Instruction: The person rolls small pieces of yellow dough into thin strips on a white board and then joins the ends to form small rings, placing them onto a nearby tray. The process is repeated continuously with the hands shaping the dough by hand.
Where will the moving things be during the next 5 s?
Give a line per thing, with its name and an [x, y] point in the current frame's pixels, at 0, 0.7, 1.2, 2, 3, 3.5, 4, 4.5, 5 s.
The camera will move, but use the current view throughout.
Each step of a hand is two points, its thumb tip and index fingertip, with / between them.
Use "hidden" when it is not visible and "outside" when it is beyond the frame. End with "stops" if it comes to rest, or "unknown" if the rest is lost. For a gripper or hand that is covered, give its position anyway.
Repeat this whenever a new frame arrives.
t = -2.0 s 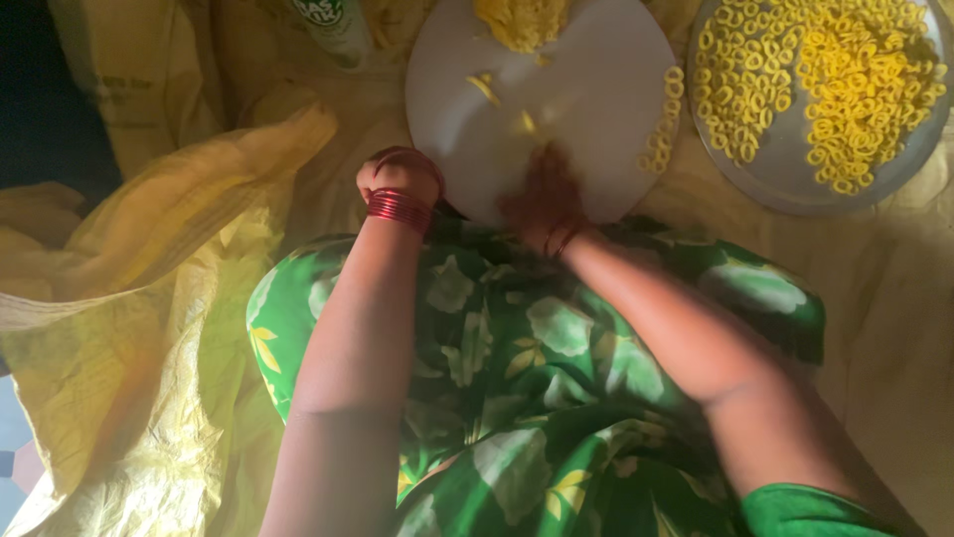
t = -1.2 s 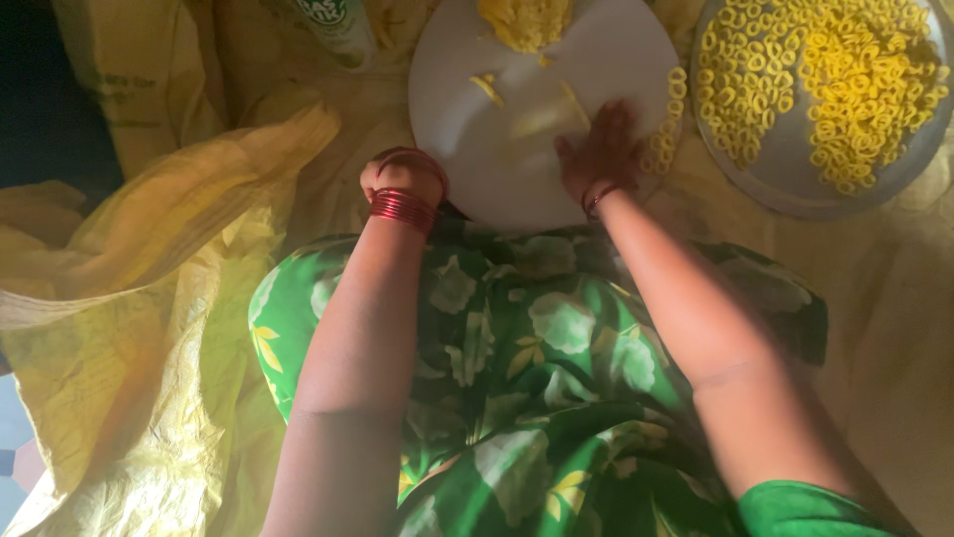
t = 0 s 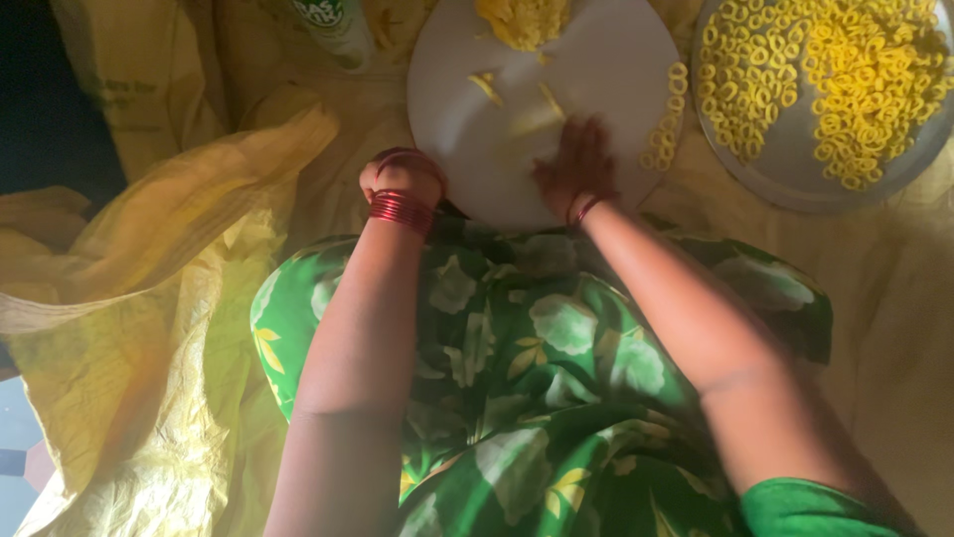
thin yellow dough strip: [555, 104] [542, 112] [551, 111] [585, 103] [568, 117] [589, 108] [569, 101] hidden hidden
left hand: [424, 188]/[414, 186] [433, 189]/[419, 182] [505, 132]/[492, 128] [488, 91]/[475, 87] [487, 98]/[473, 91] [487, 97]/[475, 92] [488, 100]/[473, 93] stops
right hand: [529, 162]/[572, 118] [528, 160]/[563, 114] [544, 153]/[576, 110] [617, 111]/[628, 110] [547, 151]/[585, 103] [563, 134]/[615, 91] [539, 138]/[577, 91] [509, 166]/[540, 116] [489, 179]/[517, 127]

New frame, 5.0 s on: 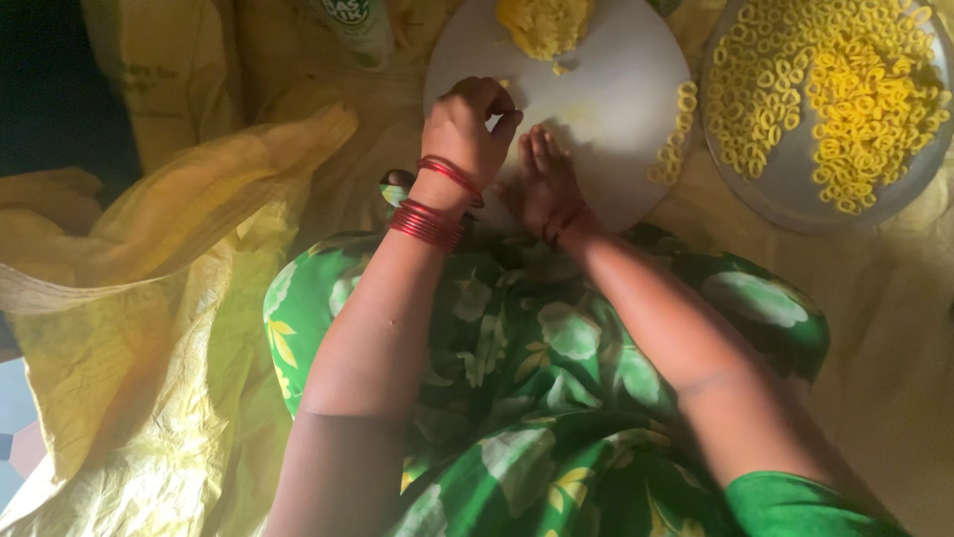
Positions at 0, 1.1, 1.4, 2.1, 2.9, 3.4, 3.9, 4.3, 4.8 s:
thin yellow dough strip: hidden [563, 111] [597, 106] [595, 105] [612, 144] [576, 106] [581, 104] [573, 167] [567, 155]
right hand: [499, 185]/[530, 136] [514, 173]/[551, 125] [564, 133]/[613, 98] [570, 127]/[615, 90] [663, 72]/[685, 61] [537, 151]/[582, 108] [549, 136]/[593, 98] [665, 118]/[676, 110] [565, 179]/[579, 167]

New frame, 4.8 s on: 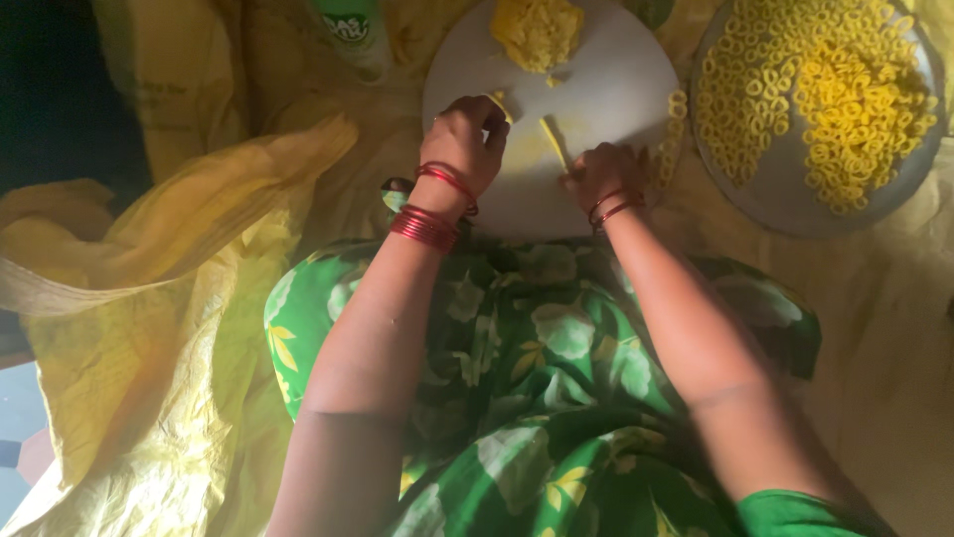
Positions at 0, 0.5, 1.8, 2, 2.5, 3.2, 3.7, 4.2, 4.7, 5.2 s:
thin yellow dough strip: [562, 155] [546, 171] [529, 158] [537, 158] [570, 170] stops
yellow dough ring: hidden hidden hidden hidden [549, 146] [541, 169] [552, 138] [548, 145] stops
left hand: [501, 127]/[496, 121] [531, 169]/[541, 130] [505, 121]/[513, 120] [511, 119]/[523, 113] [528, 137]/[535, 120] [534, 165]/[537, 128] [531, 142]/[538, 126] [539, 148]/[541, 143] [539, 143]/[539, 153] [530, 129]/[535, 150]
right hand: [562, 180]/[576, 169] [562, 158]/[550, 153] [531, 183]/[525, 175] [536, 164]/[537, 141] [564, 138]/[568, 131] [553, 158]/[545, 152] [559, 149]/[564, 119] [555, 156]/[559, 122] [562, 146]/[566, 112] [563, 152]/[564, 118]

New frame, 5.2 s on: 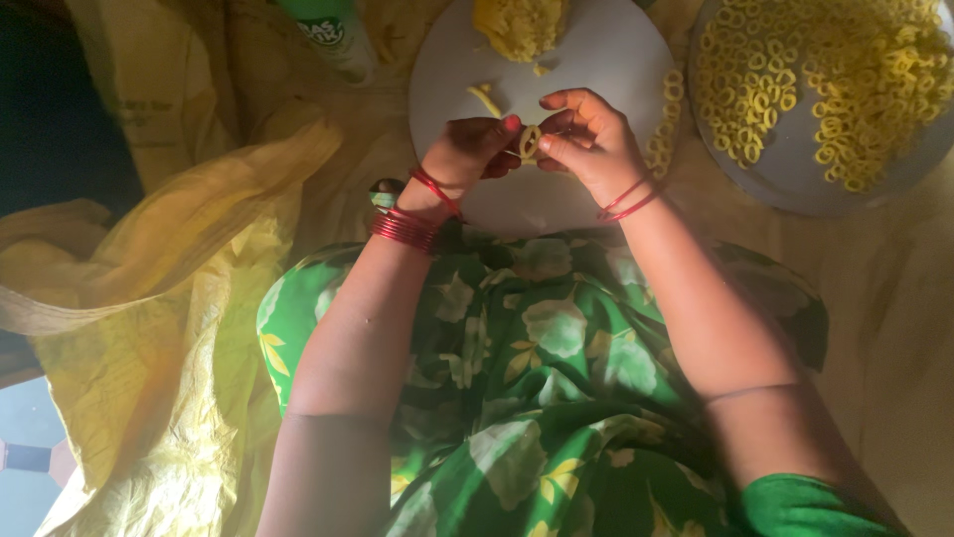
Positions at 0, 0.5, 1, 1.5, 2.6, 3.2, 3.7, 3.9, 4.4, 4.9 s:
yellow dough ring: [529, 143] [532, 150] [531, 138] [526, 147] [533, 135] [530, 133] [709, 29] [770, 56] [656, 132] hidden
left hand: [511, 122]/[520, 143] [521, 137]/[517, 121] [519, 139]/[520, 124] [517, 134]/[519, 125] [514, 129]/[523, 111] [523, 136]/[521, 137] [517, 118]/[528, 110] [513, 112]/[522, 106] [509, 113]/[519, 106] [506, 111]/[512, 104]
right hand: [545, 143]/[545, 108] [542, 141]/[534, 133] [544, 142]/[542, 127] [540, 143]/[542, 133] [547, 136]/[542, 117] [542, 138]/[541, 124] [723, 49]/[741, 14] [756, 60]/[777, 34] [665, 125]/[663, 116] [618, 130]/[617, 125]

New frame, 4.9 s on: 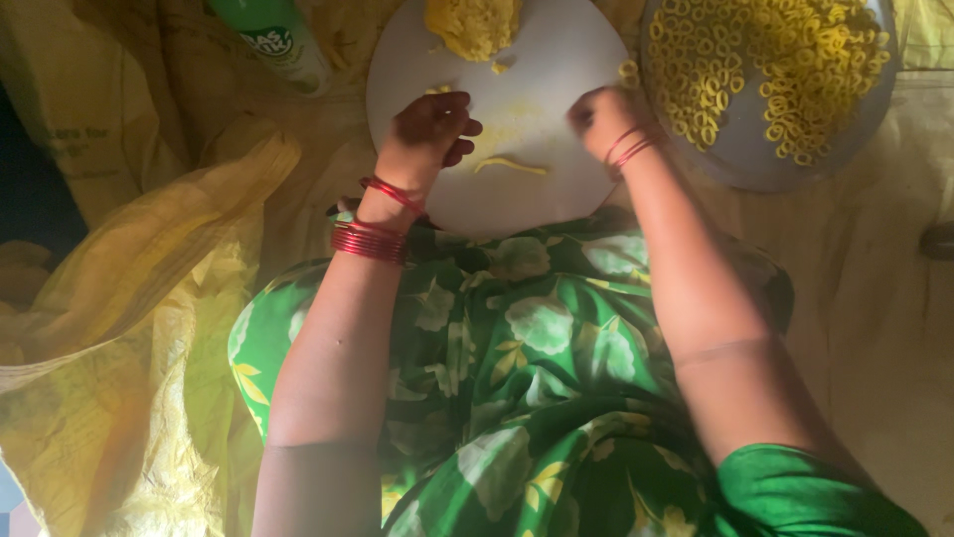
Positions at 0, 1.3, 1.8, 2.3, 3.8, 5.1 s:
thin yellow dough strip: [511, 164] [500, 153] [478, 169] [474, 167] [484, 130] [465, 162]
left hand: [460, 110]/[467, 103] [488, 161]/[491, 162] [488, 154]/[489, 170] [484, 148]/[487, 163] [473, 132]/[477, 121] [441, 107]/[448, 99]
right hand: [574, 121]/[574, 117] [512, 135]/[499, 134] [502, 145]/[496, 133] [503, 149]/[498, 135] [485, 148]/[496, 126] [524, 119]/[525, 112]

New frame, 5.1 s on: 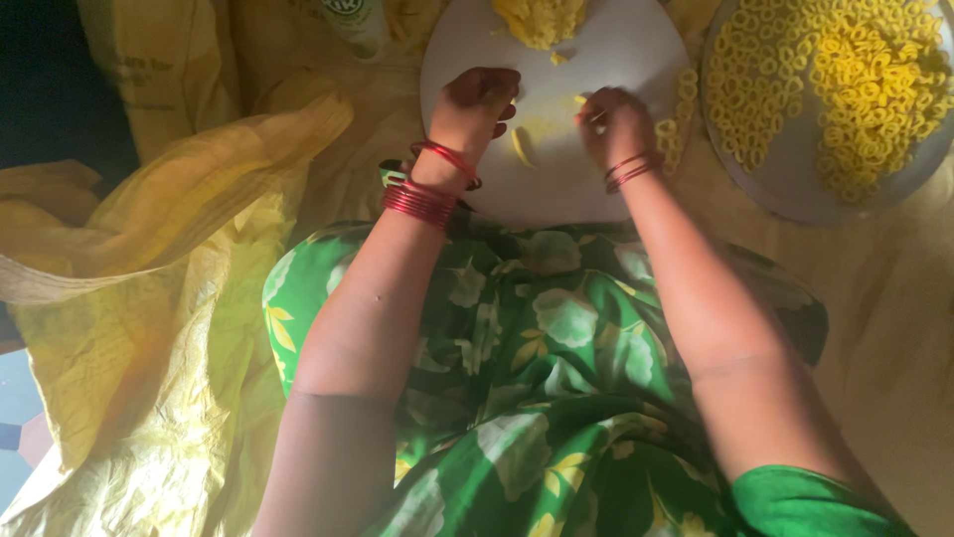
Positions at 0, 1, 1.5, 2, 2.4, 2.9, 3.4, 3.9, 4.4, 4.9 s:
thin yellow dough strip: [520, 146] [520, 156] [533, 143] [547, 130] [558, 120] [548, 132] [537, 145] [527, 145] stops
left hand: [508, 87]/[515, 80] [508, 85]/[517, 82] [507, 86]/[517, 82] [504, 84]/[512, 81] [504, 87]/[512, 83] [503, 87]/[511, 83] [502, 87]/[508, 81] [492, 84]/[496, 71] stops
right hand: [581, 113]/[583, 107] [502, 225]/[518, 167] [504, 213]/[523, 141] [532, 176]/[554, 114] [542, 165]/[566, 106] [529, 171]/[541, 118] [576, 121]/[595, 70] [518, 213]/[537, 160] stops

